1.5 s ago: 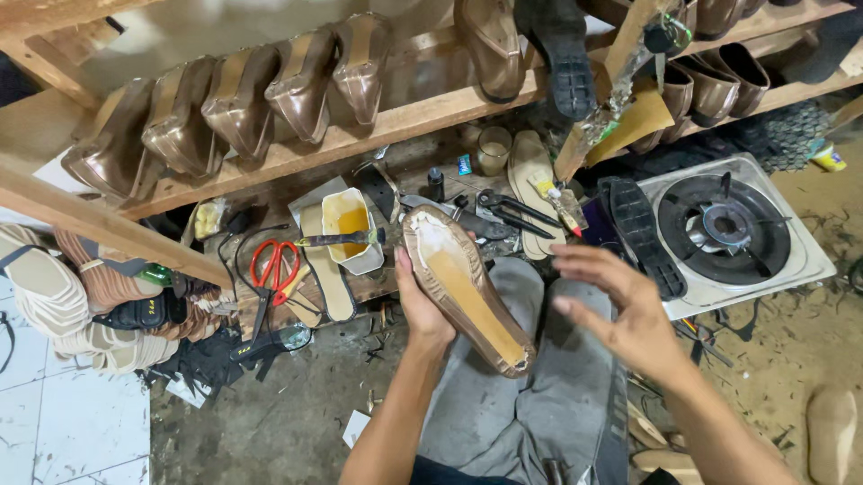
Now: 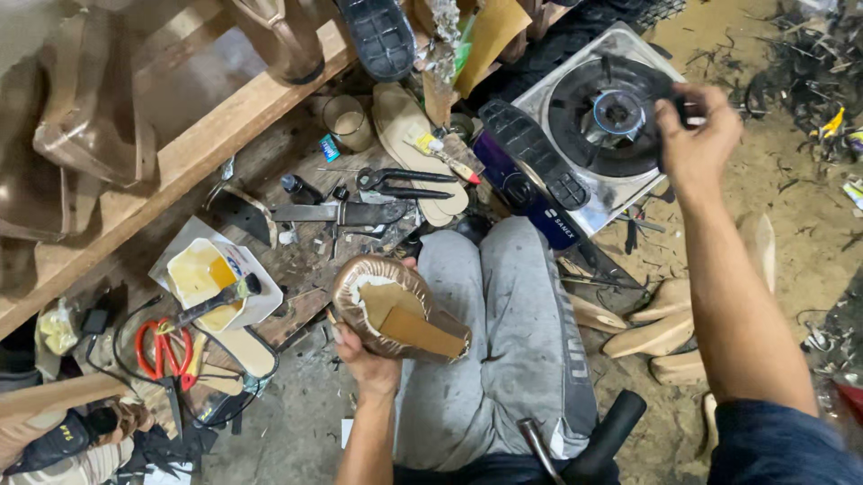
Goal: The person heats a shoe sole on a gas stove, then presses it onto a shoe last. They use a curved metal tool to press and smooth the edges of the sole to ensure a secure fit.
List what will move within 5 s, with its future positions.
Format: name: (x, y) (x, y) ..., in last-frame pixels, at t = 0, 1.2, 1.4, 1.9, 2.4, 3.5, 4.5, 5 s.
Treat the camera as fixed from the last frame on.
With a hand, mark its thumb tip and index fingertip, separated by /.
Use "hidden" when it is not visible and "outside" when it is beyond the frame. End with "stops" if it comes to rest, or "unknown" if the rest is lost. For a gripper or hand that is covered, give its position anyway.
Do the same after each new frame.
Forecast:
bronze shoe on a wooden last: (398, 314) (394, 291) (385, 303) (390, 302) (383, 297) (572, 91) (368, 257) (376, 308)
black rubber sole: (534, 152) (534, 146) (618, 100) (647, 11) (659, 46) (578, 340) (540, 336) (506, 328)
black rubber sole: (682, 115) (707, 130) stops
left hand: (335, 336)/(371, 265) (321, 288)/(375, 237) (322, 309)/(368, 250) (320, 320)/(367, 262) (314, 309)/(364, 243) (518, 122)/(526, 77) (359, 250)/(397, 233) (276, 300)/(329, 233)
right hand: (659, 100)/(674, 85) (548, 139)/(540, 124) (619, 99)/(609, 77) (619, 46)/outside (624, 61)/(653, 23) (559, 369)/(549, 311) (514, 368)/(529, 324) (514, 341)/(514, 322)

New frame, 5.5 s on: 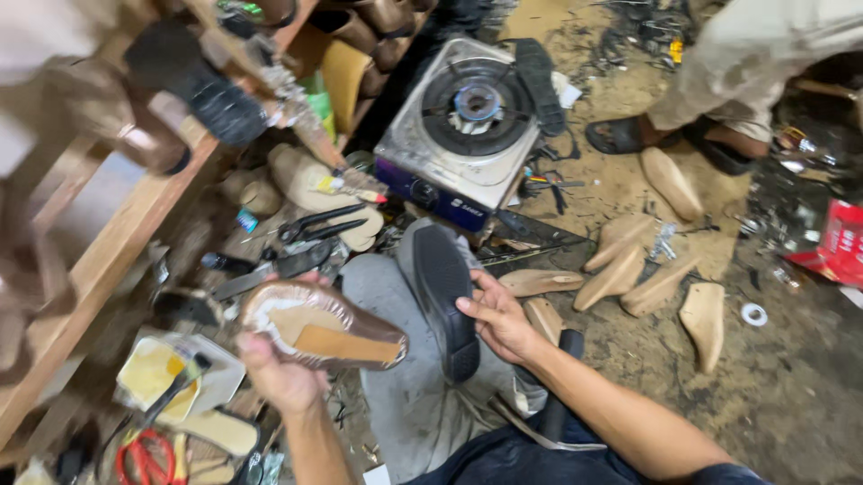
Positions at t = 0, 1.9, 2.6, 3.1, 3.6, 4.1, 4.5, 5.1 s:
bronze shoe on a wooden last: (321, 327) (328, 332) (314, 296) (295, 293) (300, 287) (296, 291) (298, 291) (303, 310)
black rubber sole: (444, 299) (489, 51) (422, 235) (385, 301) (356, 312) (355, 314) (355, 318) (359, 332)
left hand: (241, 342)/(270, 279) (333, 326)/(303, 293) (292, 277)/(276, 234) (217, 294)/(274, 236) (323, 288)/(292, 247) (315, 287)/(293, 249) (316, 290)/(300, 251) (311, 308)/(303, 273)
right hand: (460, 302)/(458, 276) (478, 77)/(493, 2) (426, 251)/(424, 226) (398, 292)/(397, 290) (381, 298)/(379, 296) (380, 300)/(378, 296) (381, 302)/(379, 300) (385, 318)/(384, 314)

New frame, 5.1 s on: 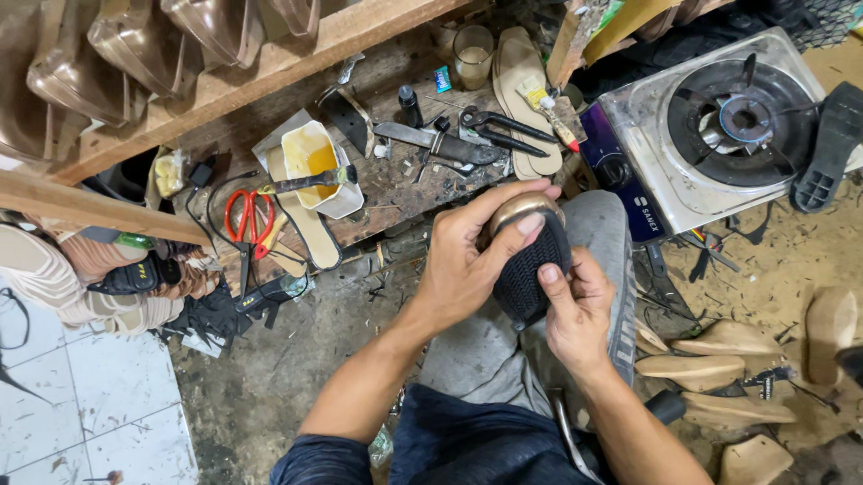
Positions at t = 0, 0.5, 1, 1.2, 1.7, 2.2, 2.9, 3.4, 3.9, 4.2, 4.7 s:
bronze shoe on a wooden last: (519, 216) (503, 235) (503, 236) (491, 231) (467, 211) (467, 201) (490, 210) (552, 238) (552, 287) (548, 309) (556, 308)
black rubber sole: (530, 267) (513, 281) (509, 282) (497, 280) (471, 254) (463, 240) (505, 262) (565, 276) (567, 335) (551, 382) (553, 371)
left hand: (532, 219)/(543, 181) (532, 247)/(528, 208) (513, 240)/(521, 215) (492, 225)/(501, 205) (440, 189)/(455, 173) (477, 233)/(443, 163) (499, 249)/(468, 192) (512, 253)/(474, 221) (517, 368)/(492, 314) (531, 417)/(509, 378) (547, 342)/(538, 318)
right hand: (546, 269)/(544, 265) (526, 281)/(528, 282) (521, 282)/(522, 284) (507, 276)/(511, 283) (483, 259)/(492, 279) (484, 244)/(485, 263) (530, 280)/(530, 282) (660, 345)/(605, 307) (582, 335)/(593, 323) (562, 371)/(594, 334) (564, 363)/(592, 324)

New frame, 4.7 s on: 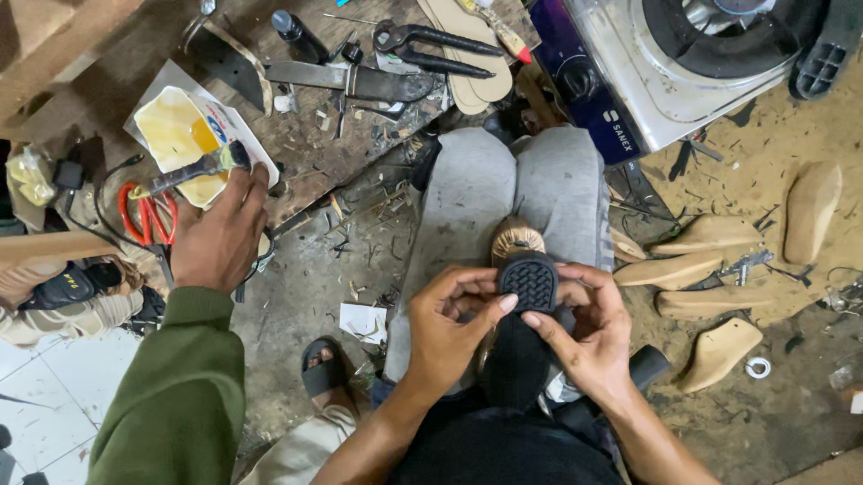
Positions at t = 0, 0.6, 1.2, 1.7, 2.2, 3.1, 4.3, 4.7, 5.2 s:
bronze shoe on a wooden last: (518, 259) (519, 256) (520, 250) (519, 241) (514, 265) (514, 239) (462, 224) (444, 225) (441, 219)
black rubber sole: (520, 330) (518, 322) (518, 311) (518, 298) (513, 327) (527, 290) (462, 286) (464, 268) (445, 257)
left hand: (510, 302)/(498, 275) (508, 283)/(495, 266) (509, 277)/(496, 260) (508, 268)/(489, 246) (524, 296)/(502, 222) (558, 308)/(570, 244) (492, 298)/(484, 248) (468, 280)/(450, 229) (456, 261)/(430, 222)
right hand: (532, 316)/(559, 270) (539, 288)/(553, 271) (540, 288)/(556, 268) (541, 278)/(564, 249) (532, 317)/(556, 205) (549, 279)/(582, 265) (497, 283)/(507, 262) (484, 277)/(505, 246) (481, 251)/(495, 240)

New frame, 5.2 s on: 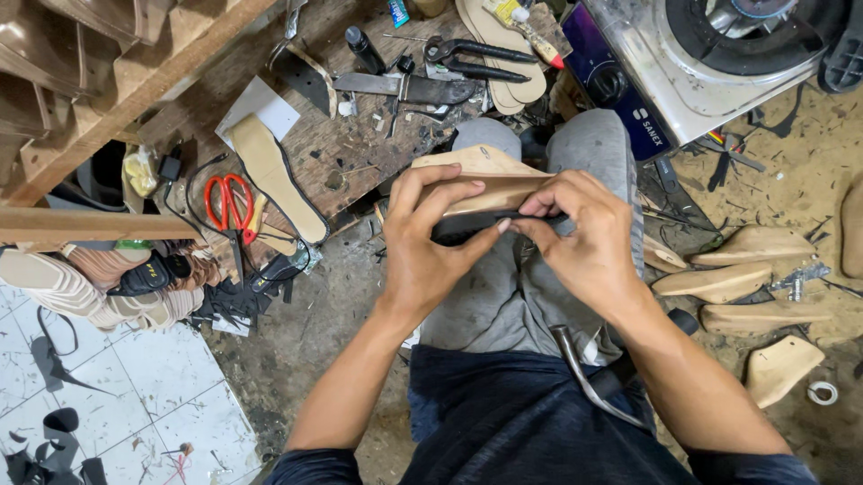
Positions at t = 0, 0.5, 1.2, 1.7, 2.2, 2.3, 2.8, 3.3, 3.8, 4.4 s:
bronze shoe on a wooden last: (485, 189) (496, 170) (511, 172) (526, 179) (524, 174) (526, 177) (540, 186) (548, 193) (567, 195) (592, 200)
black rubber sole: (488, 222) (506, 196) (515, 201) (532, 206) (534, 200) (536, 204) (546, 210) (555, 215) (576, 218) (595, 221)
left hand: (498, 225)/(477, 186) (488, 198)/(461, 170) (503, 207)/(487, 180) (540, 218)/(530, 165) (552, 206)/(547, 165) (552, 205)/(546, 164) (580, 213)/(577, 168) (598, 218)/(585, 183) (605, 220)/(620, 179) (618, 227)/(634, 187)
right hand: (520, 222)/(533, 208) (515, 205)/(524, 180) (527, 205)/(536, 191) (562, 210)/(574, 191) (568, 208)/(580, 182) (569, 211)/(590, 170) (606, 213)/(624, 190) (613, 224)/(620, 176) (624, 224)/(630, 185) (625, 237)/(653, 187)

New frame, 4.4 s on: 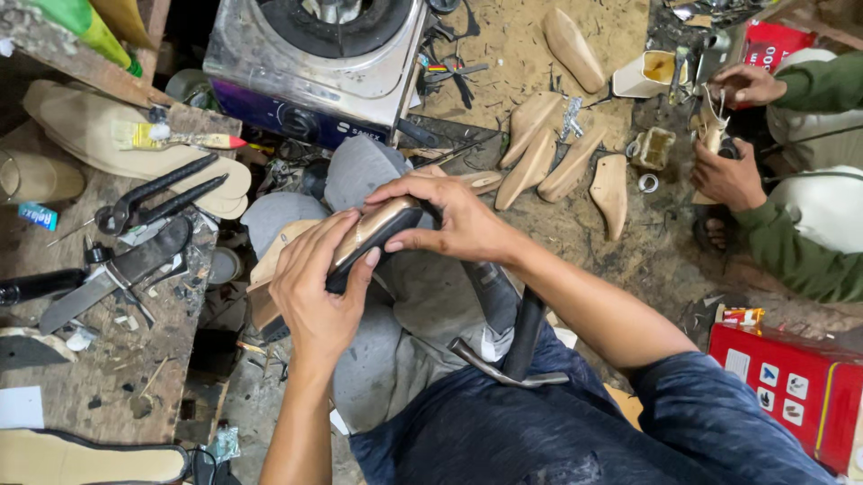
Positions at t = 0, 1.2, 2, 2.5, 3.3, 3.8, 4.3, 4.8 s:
bronze shoe on a wooden last: (334, 249) (266, 272) (284, 266) (291, 300) (309, 312) (299, 317) (298, 312) (289, 314)
black rubber sole: (353, 263) (288, 297) (314, 289) (319, 329) (323, 377) (315, 382) stops
left hand: (376, 251)/(352, 215) (290, 330)/(216, 281) (321, 312)/(233, 271) (324, 349)/(240, 310) (359, 368)/(296, 330) (352, 367)/(298, 339) (347, 350)/(311, 343) (340, 379)/(279, 342)
right hand: (390, 250)/(371, 197) (318, 325)/(305, 188) (331, 316)/(323, 177) (335, 349)/(318, 232) (357, 358)/(343, 336) (354, 346)/(346, 342) (353, 341)/(345, 327) (348, 349)/(330, 337)

